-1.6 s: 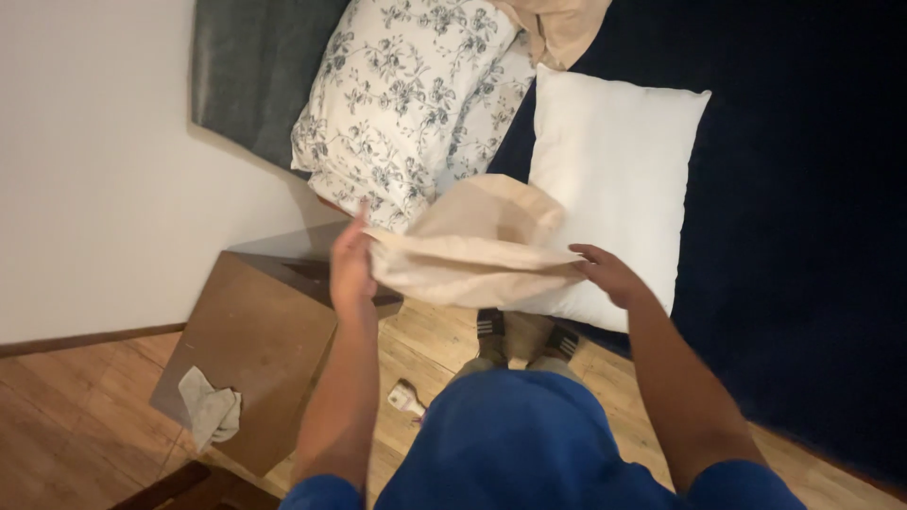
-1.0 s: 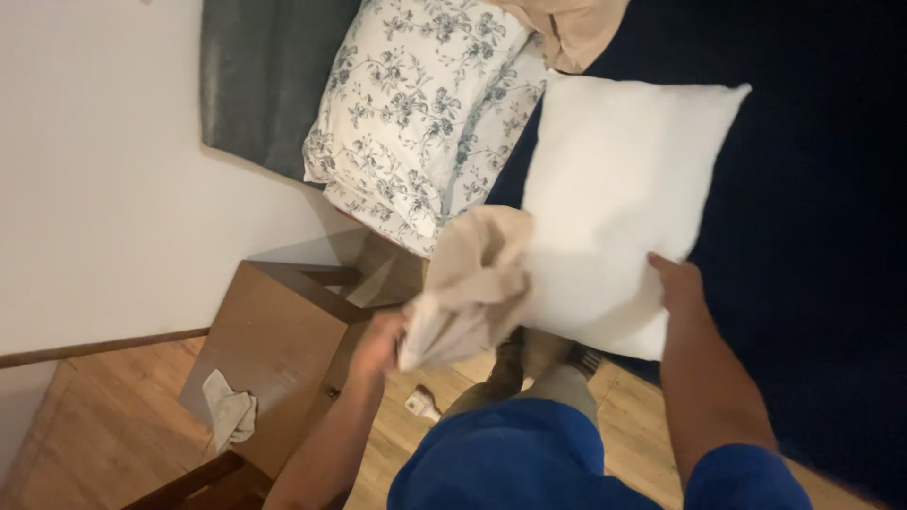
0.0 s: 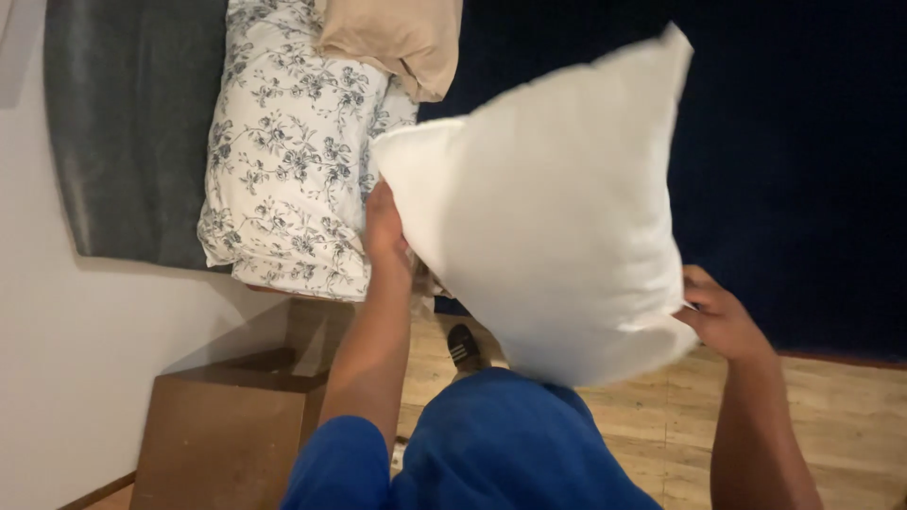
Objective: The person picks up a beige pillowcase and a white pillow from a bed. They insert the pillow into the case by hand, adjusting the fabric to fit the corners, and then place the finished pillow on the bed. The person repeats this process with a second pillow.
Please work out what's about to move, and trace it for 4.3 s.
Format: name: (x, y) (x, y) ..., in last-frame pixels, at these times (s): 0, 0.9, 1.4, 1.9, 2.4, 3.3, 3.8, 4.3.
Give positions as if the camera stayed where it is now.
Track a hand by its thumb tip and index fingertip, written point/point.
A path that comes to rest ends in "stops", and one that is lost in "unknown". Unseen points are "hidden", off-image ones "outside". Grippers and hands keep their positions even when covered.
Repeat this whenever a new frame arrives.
beige pillowcase: (422, 283) (387, 286) (406, 292) (391, 199) (346, 147) (454, 86) (483, 229) (474, 252)
white pillow: (553, 227) (567, 261) (519, 254) (525, 264) (473, 308) (498, 269) (504, 353) (495, 387)
left hand: (402, 185)/(409, 193) (356, 182)/(359, 202) (410, 173)/(410, 200) (483, 246)/(475, 253) (413, 190)/(407, 203) (417, 204)/(419, 167) (453, 324)/(474, 299) (457, 353)/(475, 322)
right hand: (668, 310)/(659, 300) (630, 274)/(639, 247) (550, 256)/(569, 237) (463, 238)/(450, 209) (421, 189)/(436, 126) (504, 156)/(503, 139) (518, 313)/(520, 305) (502, 358)/(507, 352)

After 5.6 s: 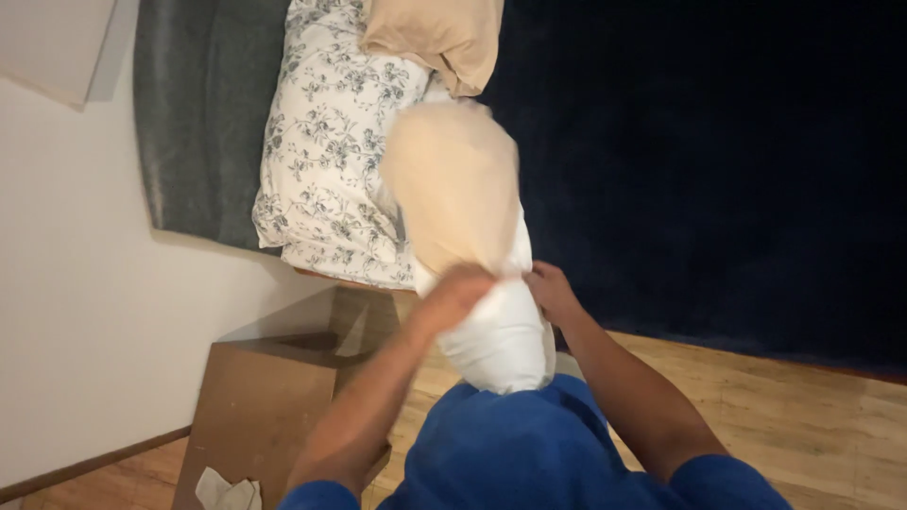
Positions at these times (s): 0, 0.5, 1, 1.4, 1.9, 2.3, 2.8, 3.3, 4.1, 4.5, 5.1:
beige pillowcase: (453, 184) (403, 179) (468, 157) (468, 188) (501, 196) (544, 182) (520, 146) (468, 160) (471, 158) (459, 155) (461, 159)
white pillow: (493, 329) (513, 280) (510, 303) (513, 328) (532, 336) (546, 340) (534, 315) (513, 330) (484, 332) (477, 330) (472, 309)
left hand: (488, 290)/(501, 285) (457, 218)/(458, 184) (484, 229)/(498, 208) (511, 280)/(531, 264) (507, 299)/(520, 287) (518, 299)/(520, 266) (501, 239)/(509, 204) (509, 273)/(528, 260) (440, 261)/(452, 229) (430, 270)/(437, 225) (440, 254)/(437, 223)
right hand: (520, 276)/(516, 270) (484, 303)/(480, 301) (526, 230)/(534, 214) (535, 211)/(549, 196) (550, 262)/(543, 244) (544, 276)/(535, 263) (547, 261)/(550, 251) (508, 239)/(512, 208) (483, 265)/(468, 250) (497, 281)/(480, 269) (522, 255)/(514, 246)

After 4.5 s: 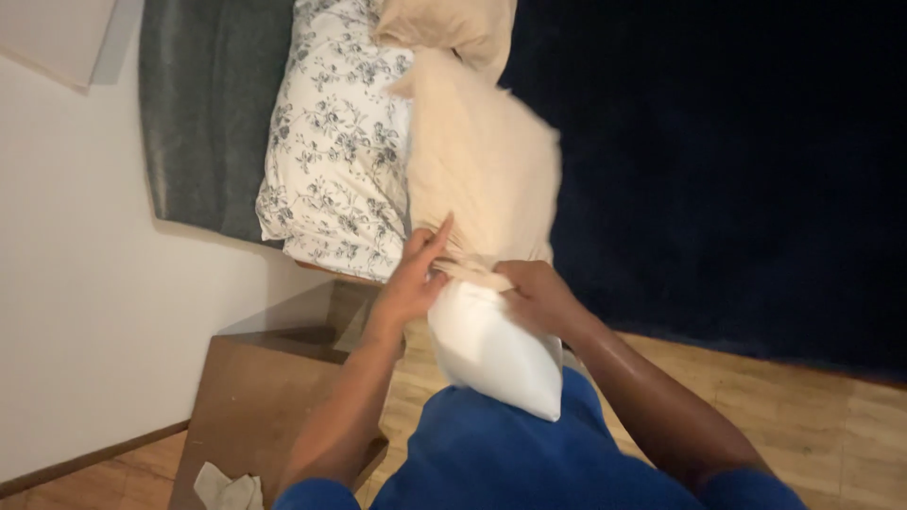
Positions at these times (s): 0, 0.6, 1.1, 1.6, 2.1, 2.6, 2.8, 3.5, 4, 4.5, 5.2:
beige pillowcase: (482, 167) (483, 172) (508, 181) (468, 219) (518, 181) (536, 211) (509, 213) (519, 215) (539, 223) (611, 188) (535, 222)
white pillow: (493, 343) (488, 322) (474, 340) (448, 355) (488, 323) (517, 344) (502, 340) (529, 352) (536, 359) (542, 335) (494, 359)
left hand: (448, 281)/(457, 236) (460, 264)/(457, 234) (470, 301)/(487, 289) (434, 315)/(442, 304) (459, 282)/(459, 235) (510, 321)/(542, 303) (498, 301)/(518, 285) (509, 323)/(529, 301) (503, 351)/(519, 333) (501, 296)/(513, 280) (493, 332)/(496, 330)
right hand: (514, 294)/(498, 281) (539, 269)/(531, 259) (572, 268)/(556, 256) (537, 298)/(525, 287) (509, 237)/(499, 219) (591, 286)/(610, 261) (546, 295)/(547, 287) (580, 278)/(582, 271) (560, 315)/(554, 306) (550, 281)/(549, 267) (525, 333)/(526, 322)

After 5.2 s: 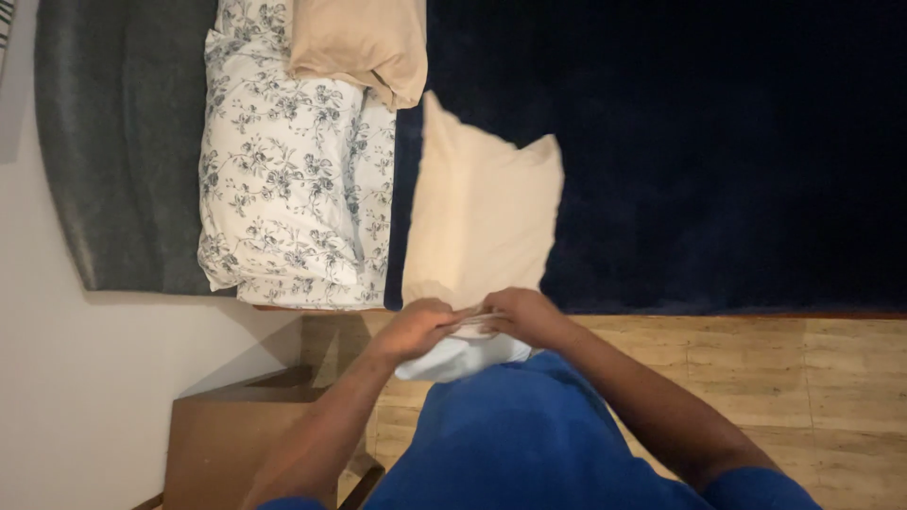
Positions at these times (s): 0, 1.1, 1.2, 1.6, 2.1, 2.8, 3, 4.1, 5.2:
beige pillowcase: (479, 213) (450, 212) (438, 207) (452, 187) (504, 186) (524, 180) (505, 202) (484, 241) (413, 186)
white pillow: (461, 354) (482, 325) (476, 327) (484, 333) (502, 336) (500, 325) (502, 324) (494, 347) (412, 216)
left hand: (454, 329)/(457, 326) (454, 296)/(464, 255) (460, 277)/(471, 237) (478, 288)/(491, 270) (490, 316)/(502, 302) (459, 277)/(462, 250) (442, 301)/(450, 282) (394, 331)/(408, 307) (452, 283)/(450, 240)
right hand: (487, 323)/(487, 312) (517, 273)/(523, 242) (501, 278)/(509, 239) (516, 256)/(507, 245) (524, 269)/(514, 246) (474, 259)/(459, 242) (517, 275)/(499, 251) (561, 318)/(549, 298) (549, 153)/(523, 123)

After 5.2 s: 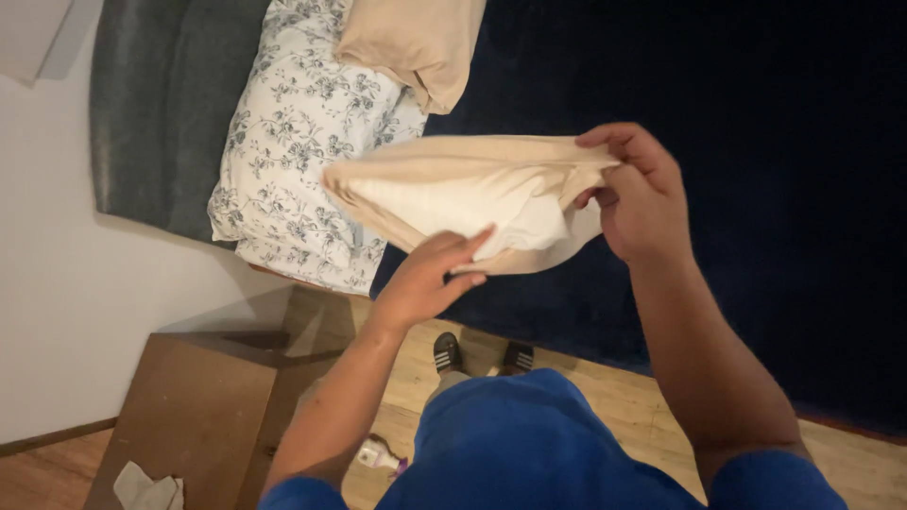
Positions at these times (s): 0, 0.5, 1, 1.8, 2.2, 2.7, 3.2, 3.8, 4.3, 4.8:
beige pillowcase: (468, 177) (515, 196) (543, 188) (461, 215) (489, 239) (493, 184) (425, 124) (425, 117) (397, 80) (409, 38)
white pillow: (461, 205) (479, 174) (565, 141) hidden hidden hidden hidden hidden hidden hidden
left hand: (482, 278)/(490, 236) (492, 222)/(524, 183) (375, 171)/(398, 140) (391, 223)/(387, 196) (434, 310)/(415, 286) (454, 246)/(449, 221) (368, 235)/(355, 191) (341, 231)/(340, 203) (315, 203)/(304, 177) (296, 156)/(285, 135)
right hand: (605, 172)/(587, 139) (562, 218)/(548, 206) (684, 161)/(697, 157) (548, 209)/(557, 189) (555, 316)/(572, 309) (523, 268)/(520, 270) (445, 265)/(454, 255) (437, 253)/(445, 241) (481, 244)/(482, 243) (430, 147)/(433, 136)

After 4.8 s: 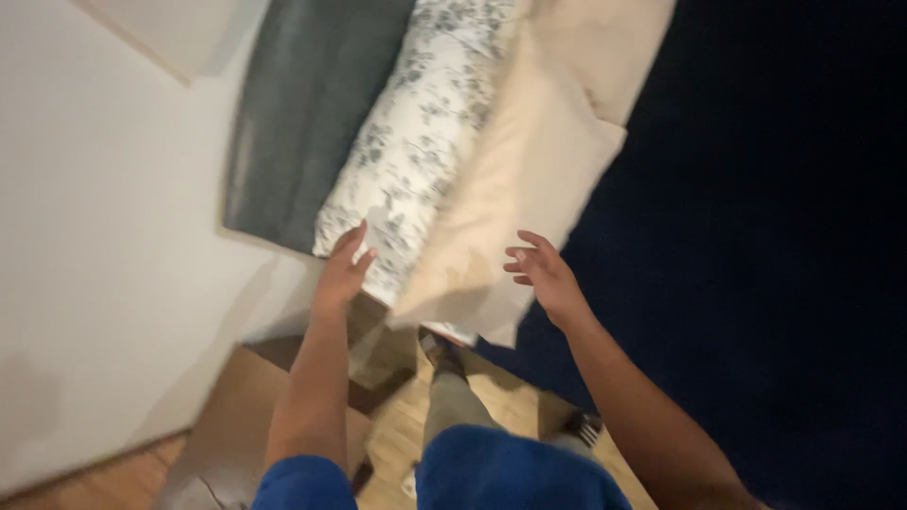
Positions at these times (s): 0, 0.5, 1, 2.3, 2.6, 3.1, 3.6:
beige pillowcase: (513, 198) (513, 198) (513, 198) (596, 220) (565, 245) (565, 245) hidden
floral pillow: (404, 156) (443, 183) (453, 172) (487, 160) (487, 160) hidden hidden
left hand: (374, 254)/(363, 228) (375, 236)/(364, 220) (416, 246)/(422, 222) (522, 290)/(522, 255) (589, 350)/(600, 310) outside outside
right hand: (519, 257)/(522, 238) (470, 229)/(499, 224) (484, 208)/(502, 215) (612, 284)/(628, 273) (680, 347)/(688, 329) outside outside

